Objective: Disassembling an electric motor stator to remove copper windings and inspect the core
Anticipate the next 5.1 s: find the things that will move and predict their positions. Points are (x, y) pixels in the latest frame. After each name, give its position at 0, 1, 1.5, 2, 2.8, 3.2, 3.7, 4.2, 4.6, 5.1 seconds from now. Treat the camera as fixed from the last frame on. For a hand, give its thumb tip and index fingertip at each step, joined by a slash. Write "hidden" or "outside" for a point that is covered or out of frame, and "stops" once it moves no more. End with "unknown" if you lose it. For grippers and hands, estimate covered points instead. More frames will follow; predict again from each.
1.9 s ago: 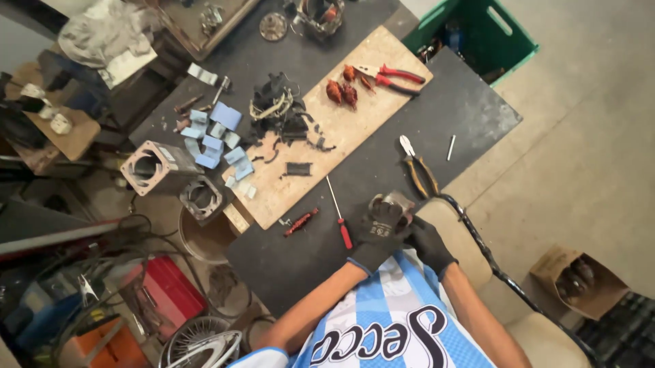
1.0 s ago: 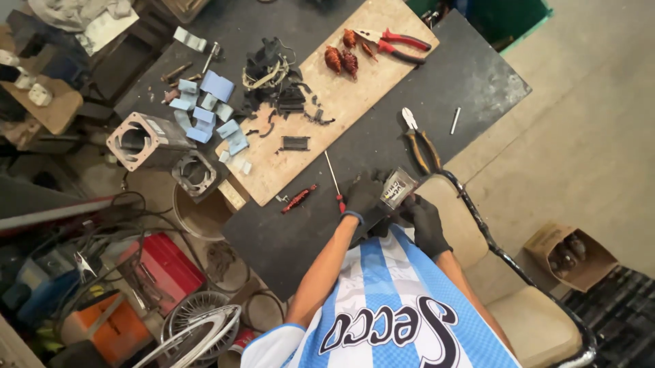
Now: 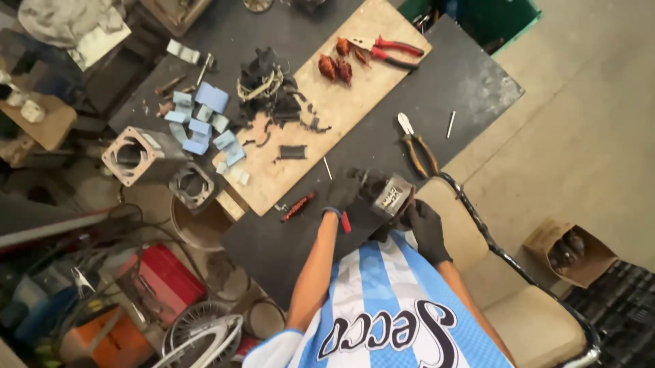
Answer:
metal motor stator with copper windings: (391, 196) (400, 200) (393, 197) (389, 196) (384, 188) (383, 185) (381, 193) (380, 196) (379, 195) (377, 185)
left hand: (365, 168)/(365, 165) (379, 184)/(375, 178) (374, 180)/(373, 174) (370, 191)/(369, 190) (365, 188)/(362, 183) (368, 200)/(369, 191) (371, 192)/(371, 190) (361, 193)/(355, 197) (358, 186)/(354, 186) (375, 163)/(364, 163)
right hand: (409, 201)/(407, 200) (417, 204)/(416, 198) (408, 197)/(408, 194) (397, 195)/(393, 191) (390, 164)/(396, 187) (382, 172)/(386, 169) (400, 169)/(396, 171) (400, 173)/(392, 177) (392, 171)/(390, 176) (352, 200)/(358, 198)

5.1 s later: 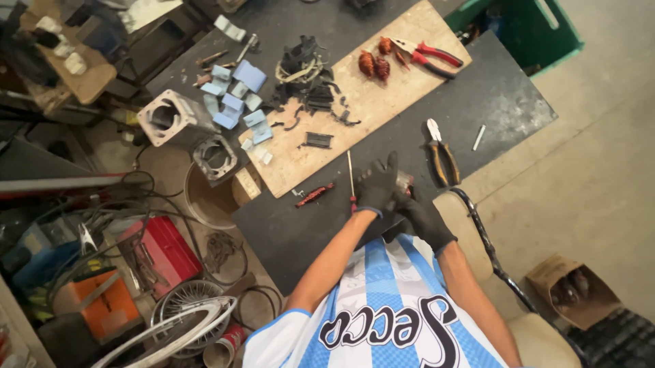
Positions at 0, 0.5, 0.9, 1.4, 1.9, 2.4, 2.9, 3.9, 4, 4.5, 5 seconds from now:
metal motor stator with copper windings: (401, 185) (402, 187) (404, 181) (385, 190) (394, 190) (393, 176) (385, 163) (391, 170) stops
left hand: (402, 164)/(389, 163) (403, 146)/(396, 167) (388, 160)/(390, 161) (363, 205)/(364, 201) (380, 169)/(378, 171) (389, 163)/(375, 167) (380, 141)/(365, 151) (396, 128)/(382, 139) stops
right hand: (376, 194)/(381, 194) (394, 198)/(397, 185) (397, 197)/(404, 191) (393, 216)/(392, 205) (397, 195)/(391, 203) (388, 183)/(392, 184) (374, 172)/(376, 170) (393, 175)/(380, 177) (393, 179)/(379, 178) (391, 180)/(387, 179) (382, 200)/(381, 190)

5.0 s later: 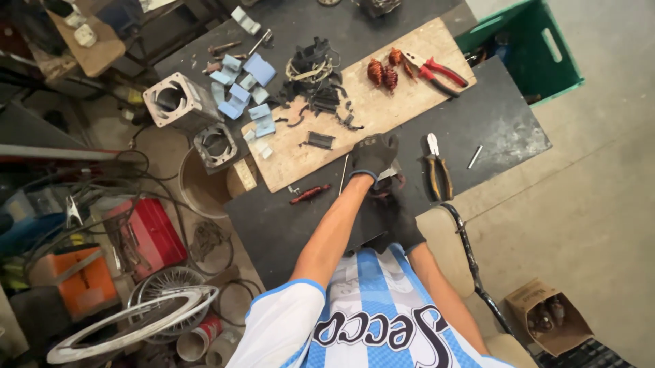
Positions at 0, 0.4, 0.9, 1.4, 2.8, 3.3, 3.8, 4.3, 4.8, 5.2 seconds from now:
left hand: (395, 138)/(385, 150) (395, 137)/(384, 149) (381, 146)/(373, 148) (347, 167)/(345, 163) (381, 167)/(361, 162) (384, 166)/(363, 162) (385, 168)/(365, 162) (350, 164)/(344, 162) (332, 162)/(323, 161) (373, 170)/(355, 163)
right hand: (375, 207)/(375, 196) (383, 186)/(374, 187) (390, 187)/(388, 183) (397, 174)/(397, 178) (393, 174)/(392, 173) (394, 175)/(390, 174) (401, 178)/(398, 174) (418, 173)/(418, 172) (421, 174)/(435, 162) (392, 177)/(407, 169)

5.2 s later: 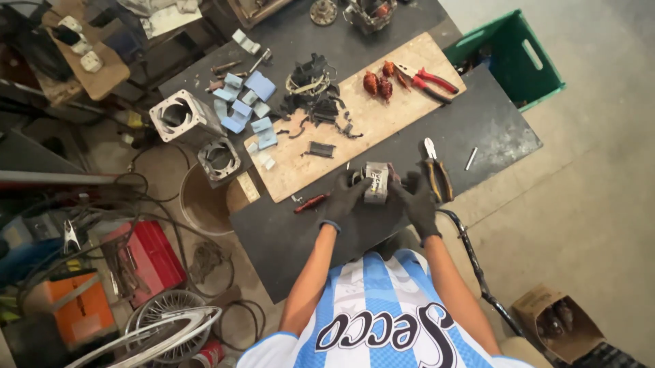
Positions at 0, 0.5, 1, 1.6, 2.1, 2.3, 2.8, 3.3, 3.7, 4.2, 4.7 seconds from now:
metal motor stator with copper windings: (376, 182) (377, 180) (381, 180) (381, 192) (383, 196) (384, 197) (382, 197) (371, 200) (362, 203) (374, 200) (374, 194)
left hand: (375, 173)/(357, 168) (376, 167)/(359, 165) (364, 175)/(358, 180) (366, 186)/(365, 181) (381, 185)/(371, 189) (382, 190)/(370, 184) (373, 187)/(368, 182) (359, 202)/(351, 198) (346, 207)/(336, 208) (364, 201)/(356, 202) (364, 193)/(352, 201)
right hand: (394, 180)/(407, 172) (388, 171)/(388, 175) (386, 183)/(386, 177) (376, 214)/(376, 200) (394, 201)/(394, 201) (386, 208)/(385, 201) (389, 203)/(395, 209) (386, 205)/(392, 209) (371, 212)/(384, 212) (385, 205)/(393, 206) (388, 189)/(396, 196)

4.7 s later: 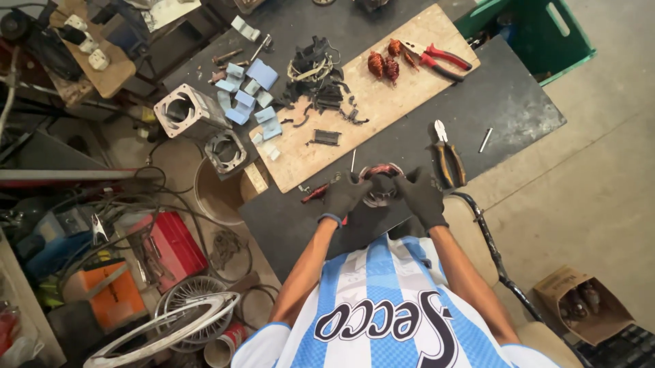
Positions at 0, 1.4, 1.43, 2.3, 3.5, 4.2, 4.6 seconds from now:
metal motor stator with copper windings: (381, 184) (389, 159) (389, 162) (387, 175) stops
left hand: (370, 183)/(359, 191) (376, 174)/(363, 172) (374, 176)/(364, 175) (360, 182)/(352, 185) (392, 194)/(368, 169) (375, 187)/(371, 173) (384, 191)/(363, 172)
right hand: (395, 178)/(404, 184) (402, 174)/(413, 172) (403, 176)/(414, 174) (411, 198)/(415, 194) (378, 215)/(380, 203) (389, 214)/(389, 208) (420, 180)/(420, 170)

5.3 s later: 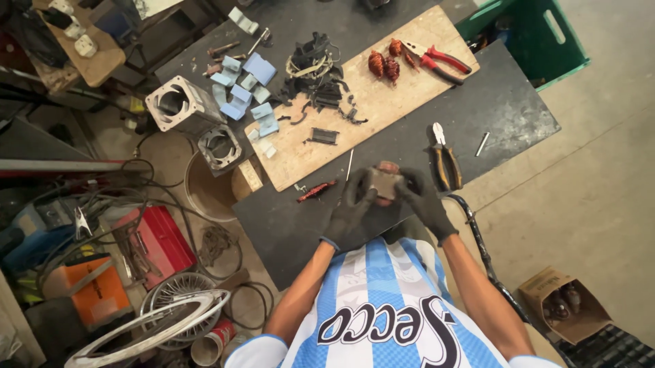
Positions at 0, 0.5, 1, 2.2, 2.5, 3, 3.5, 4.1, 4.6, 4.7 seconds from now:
metal motor stator with copper windings: (385, 184) (370, 192) (369, 206) (374, 195) (384, 191) (382, 180) stops
left hand: (381, 186)/(363, 165) (369, 196)/(363, 194) (358, 208)/(361, 207) (361, 186)/(356, 184) (367, 185)/(366, 178) (367, 169)/(362, 164) (366, 160)/(364, 154) (389, 155)/(377, 156) (380, 168)/(369, 154) (379, 183)/(364, 159)
right hand: (394, 183)/(400, 167) (371, 217)/(385, 177) (371, 227)/(380, 185) (386, 198)/(388, 178) (400, 192)/(403, 173) (404, 188)/(409, 172) (400, 197)/(400, 192) (377, 185)/(378, 177) (383, 192)/(384, 193) (387, 194)/(387, 197)

